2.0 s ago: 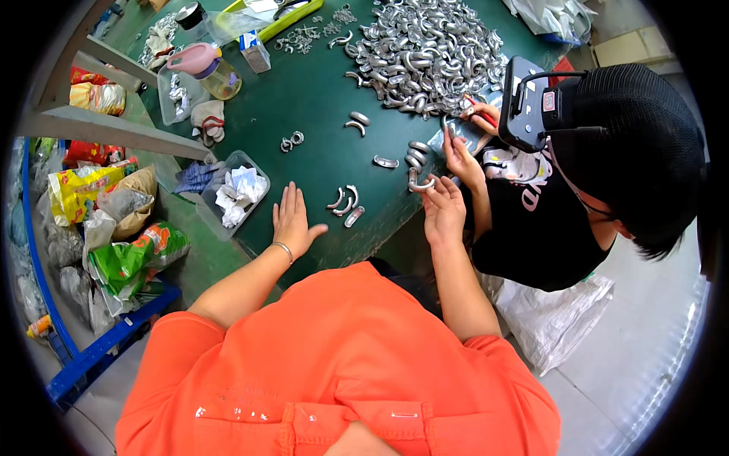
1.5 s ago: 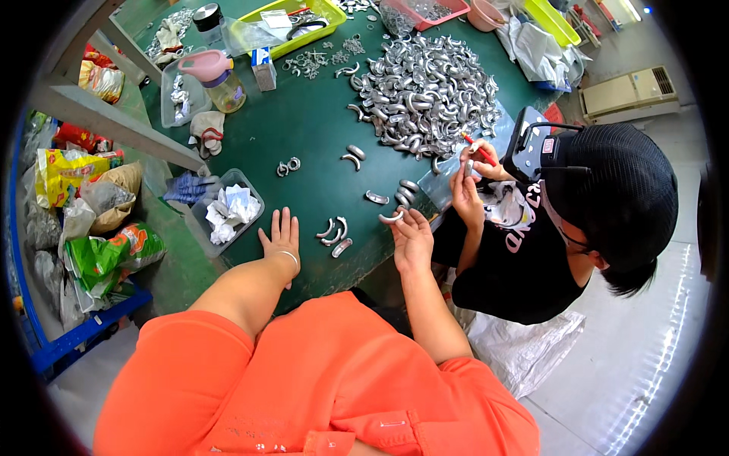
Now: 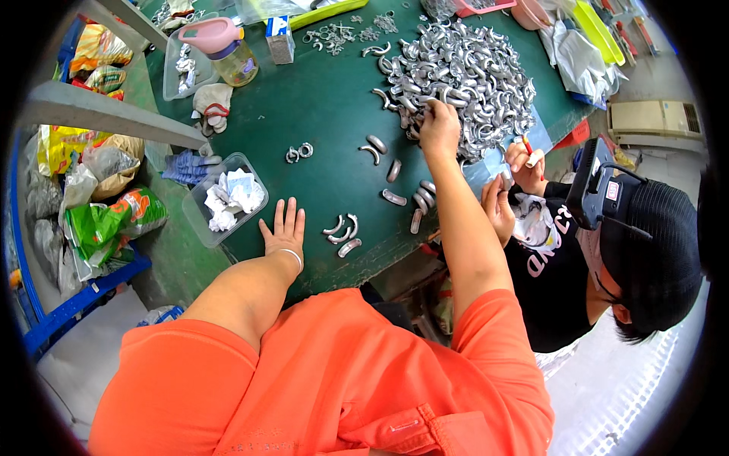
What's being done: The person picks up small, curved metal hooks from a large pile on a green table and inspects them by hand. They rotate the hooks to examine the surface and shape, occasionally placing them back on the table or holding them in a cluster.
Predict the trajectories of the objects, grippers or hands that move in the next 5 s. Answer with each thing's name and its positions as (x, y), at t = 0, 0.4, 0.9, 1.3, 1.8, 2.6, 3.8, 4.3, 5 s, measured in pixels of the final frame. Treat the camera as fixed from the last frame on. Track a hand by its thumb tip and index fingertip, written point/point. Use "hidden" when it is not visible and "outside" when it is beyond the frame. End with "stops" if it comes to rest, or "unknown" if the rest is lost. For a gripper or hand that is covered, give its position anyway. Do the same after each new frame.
curved metal hook: (431, 103) (402, 165) (402, 239) (407, 259) (411, 261) (407, 269) (403, 277) (389, 262) (412, 215)
right hand: (428, 112)/(429, 103) (416, 169)/(414, 157) (427, 248)/(421, 230) (420, 272)/(418, 254) (420, 278)/(424, 258) (410, 280)/(422, 259) (410, 287)/(428, 263) (399, 277)/(397, 264) (405, 228)/(410, 222)

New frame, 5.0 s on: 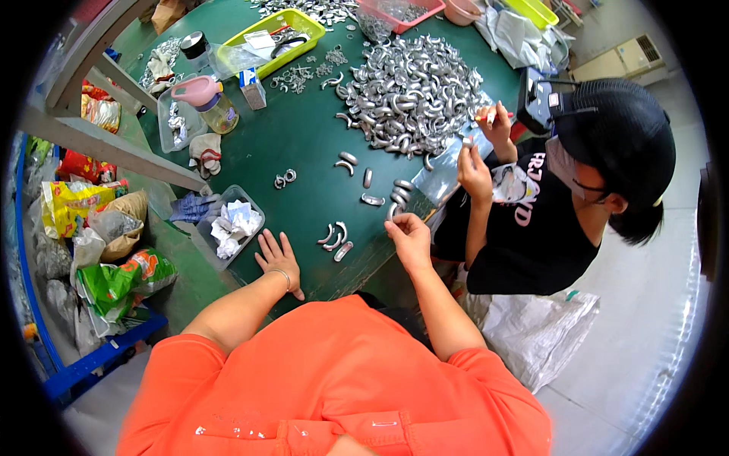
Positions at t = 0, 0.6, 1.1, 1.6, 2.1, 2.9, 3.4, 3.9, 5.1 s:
curved metal hook: (392, 211) (423, 145) (421, 137) (397, 158) (365, 244) (392, 260) (391, 258) (386, 256) hidden
curved metal hook: hidden hidden hidden hidden (345, 238) (351, 255) (350, 255) (352, 256) (370, 198)
right hand: (388, 224)/(392, 218) (418, 149)/(426, 142) (424, 137)/(427, 131) (395, 159)/(394, 154) (363, 248)/(360, 233) (377, 250)/(364, 249) (371, 259)/(369, 248) (360, 264)/(364, 246) (368, 200)/(366, 205)

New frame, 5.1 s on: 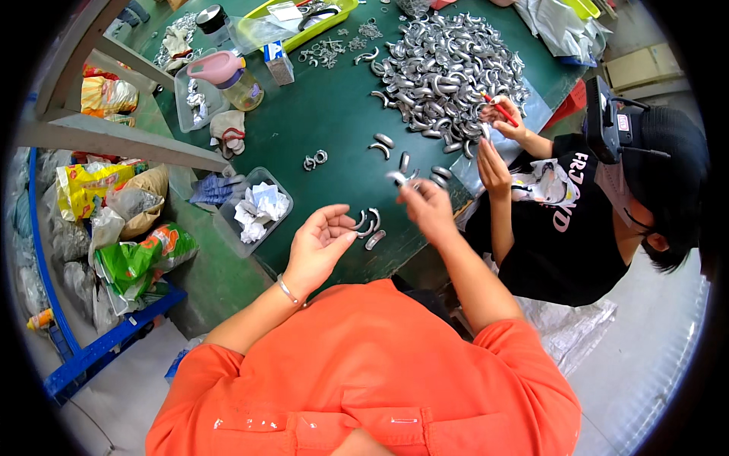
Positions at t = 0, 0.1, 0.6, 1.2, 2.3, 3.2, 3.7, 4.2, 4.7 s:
curved metal hook: (398, 178) (367, 215) (380, 240) (389, 259) (391, 267) (411, 209) (426, 168) hidden hidden
left hand: (352, 235)/(348, 210) (359, 234)/(352, 205) (368, 246)/(371, 232) (375, 267)/(378, 252) (376, 275)/(377, 245) (365, 263)/(365, 245) (351, 258)/(352, 243) (343, 255)/(343, 242) (360, 245)/(359, 229)
right hand: (405, 189)/(402, 193) (381, 225)/(376, 222) (388, 261)/(389, 242) (396, 275)/(397, 258) (401, 275)/(404, 254) (412, 217)/(413, 220) (428, 161)/(436, 163) (443, 139)/(448, 146) (371, 230)/(379, 227)

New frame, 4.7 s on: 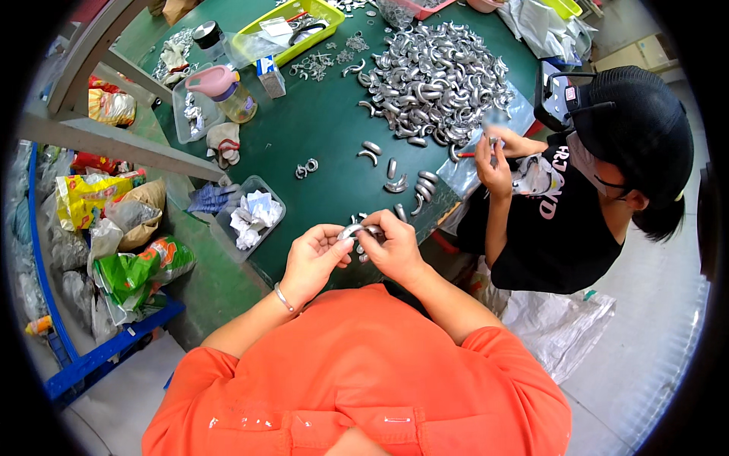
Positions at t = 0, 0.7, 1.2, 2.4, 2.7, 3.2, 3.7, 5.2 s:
curved metal hook: (352, 230) (366, 255) (363, 257) (405, 226) (407, 202) (398, 213) hidden hidden
left hand: (348, 245)/(348, 230) (360, 267)/(362, 245) (361, 268)/(362, 246) (310, 271)/(309, 263) (310, 272)/(309, 264) (303, 274)/(301, 267) (273, 287)/(272, 284) (267, 300)/(266, 296)
right hand: (359, 231)/(366, 227) (383, 265)/(382, 248) (379, 266)/(376, 250) (407, 225)/(398, 230) (409, 209)/(401, 213) (401, 216)/(391, 220) (394, 205)/(392, 209) (416, 165)/(421, 157)

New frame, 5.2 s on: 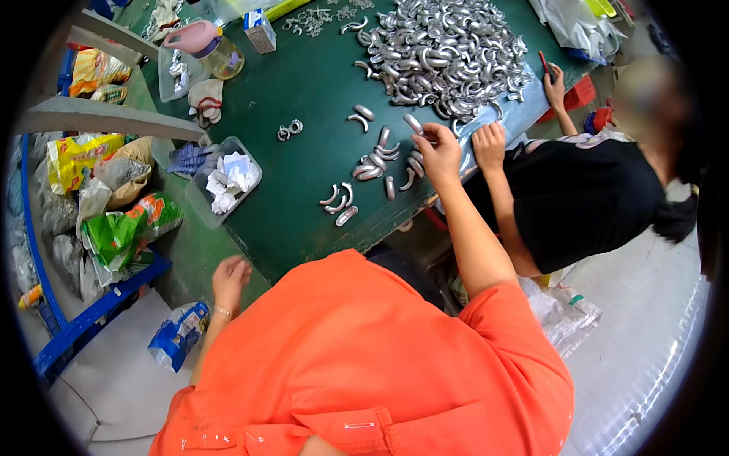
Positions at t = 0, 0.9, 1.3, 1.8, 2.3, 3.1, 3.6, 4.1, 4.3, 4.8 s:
bunch of curved metal hooks: (413, 123) (370, 191) (362, 191) (359, 162) (346, 148) (347, 176) (360, 181) (364, 181) (367, 181) (384, 188)
curved metal hook: hidden hidden hidden hidden hidden hidden hidden (461, 119) (448, 122) (417, 158)
left hand: (242, 264)/(241, 258) (364, 184)/(365, 181) (360, 185)/(361, 175) (354, 161)/(363, 154) (331, 148)/(343, 134) (363, 187)/(365, 159) (363, 184)/(368, 169) (357, 176)/(359, 170) (361, 175)/(364, 170) (385, 177)/(386, 163)
right hand: (416, 138)/(423, 130) (450, 141)/(457, 138) (406, 154)/(404, 150) (414, 110)/(402, 109) outside (386, 186)/(394, 166) (392, 193)/(398, 184) (463, 124)/(466, 121) (457, 122)/(454, 124) (446, 154)/(432, 156)

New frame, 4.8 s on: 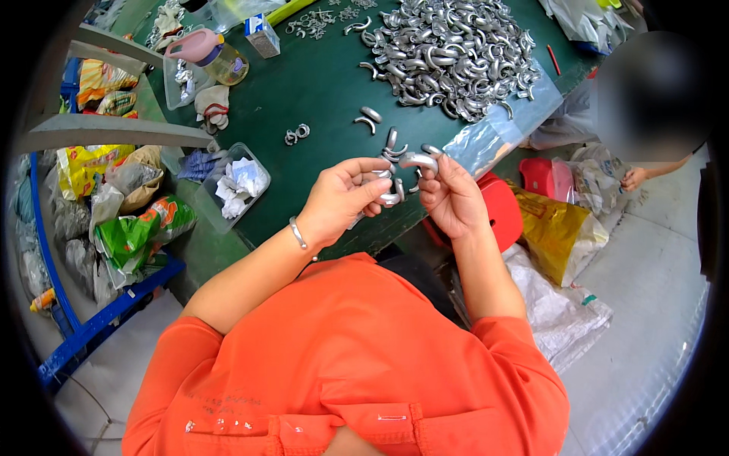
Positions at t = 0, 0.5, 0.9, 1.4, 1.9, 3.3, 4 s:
bunch of curved metal hooks: (386, 194) (387, 201) (389, 201) (386, 191) (373, 189) (364, 206) (367, 210)
curved metal hook: (418, 161) (409, 178) (404, 180) hidden hidden hidden hidden
curved metal hook: hidden hidden hidden hidden (464, 120) (402, 205) (401, 206)
left hand: (386, 182)/(388, 168) (390, 183)/(392, 178) (391, 185)/(391, 181) (383, 188)/(381, 183) (373, 186)/(373, 182) (385, 213)/(389, 188) (385, 217)/(388, 194)
right hand: (448, 155)/(434, 158) (440, 167)/(418, 171) (429, 177)/(416, 173) (444, 150)/(447, 138) (462, 125)/(465, 122) (419, 215)/(432, 174) (411, 218)/(426, 177)

